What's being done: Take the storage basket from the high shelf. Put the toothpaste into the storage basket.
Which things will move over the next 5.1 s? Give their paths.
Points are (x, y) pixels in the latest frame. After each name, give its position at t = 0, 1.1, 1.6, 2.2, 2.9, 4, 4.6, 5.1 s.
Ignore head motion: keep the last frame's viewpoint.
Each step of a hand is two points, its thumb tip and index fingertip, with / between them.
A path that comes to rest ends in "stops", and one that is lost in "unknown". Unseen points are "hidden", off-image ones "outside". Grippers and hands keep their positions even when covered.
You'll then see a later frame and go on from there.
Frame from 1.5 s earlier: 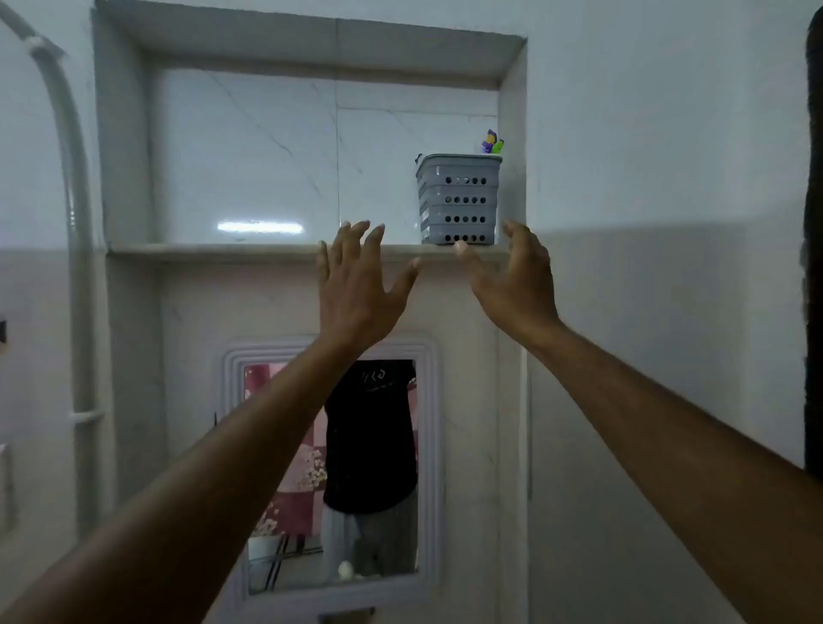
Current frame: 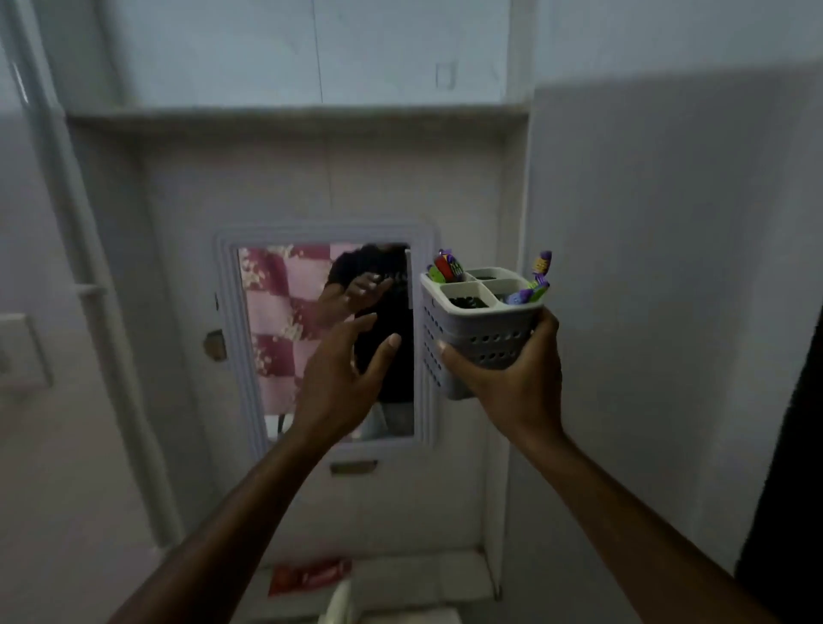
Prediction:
gray perforated storage basket: (481, 332) (407, 614) (408, 619) outside (416, 623) (413, 621) outside outside
red and purple toothpaste tube with white cap: hidden outside outside (404, 556) (429, 593) stops
orange toothpaste tube: (309, 576) (309, 576) (309, 576) (309, 576) (309, 576) (343, 550) (396, 612) outside
left hand: (395, 340)/(378, 314) outside outside/(267, 617) (398, 558)/(400, 539) (310, 588)/(311, 596) (341, 569)/(344, 553) (394, 602)/(383, 612) (387, 586)/(379, 565)
right hand: (440, 348)/(519, 298) outside/(436, 587) outside/(440, 619) outside/(436, 623) outside outside outside outside/(452, 619)

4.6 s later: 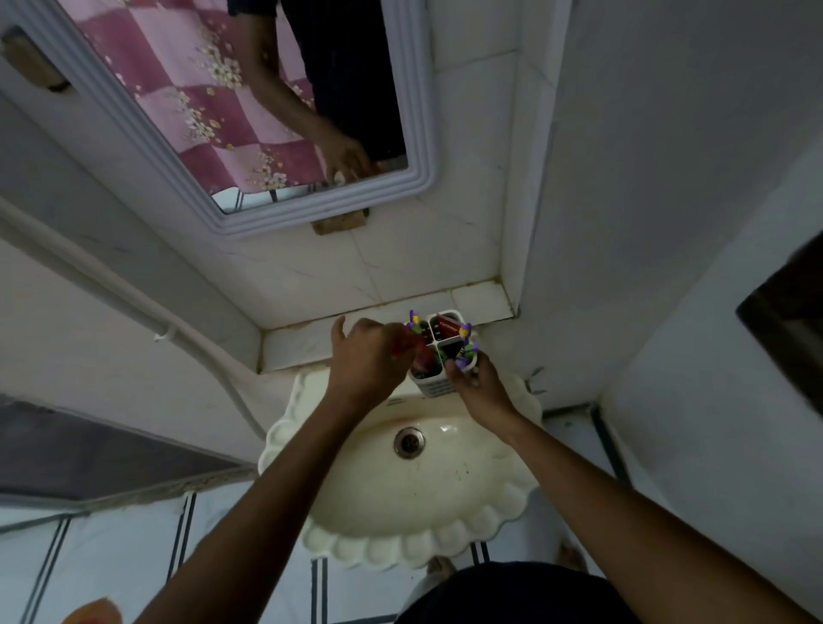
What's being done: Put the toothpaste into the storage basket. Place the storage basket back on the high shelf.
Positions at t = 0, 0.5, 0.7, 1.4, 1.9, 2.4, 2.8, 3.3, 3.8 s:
gray perforated storage basket: (441, 352) (442, 352) (438, 352) (434, 290) outside hidden hidden hidden hidden
red and purple toothpaste tube with white cap: (447, 325) (447, 324) (447, 325) (438, 230) hidden hidden hidden hidden hidden
orange toothpaste tube: (417, 351) (425, 361) (425, 361) (408, 253) hidden hidden hidden hidden hidden
left hand: (413, 341)/(404, 350) (403, 329)/(392, 312) (380, 346)/(372, 328) (358, 285)/(349, 265) outside unknown
right hand: (445, 361)/(454, 349) (426, 381)/(474, 340) (403, 394)/(477, 341) (397, 298)/(484, 246) outside unknown

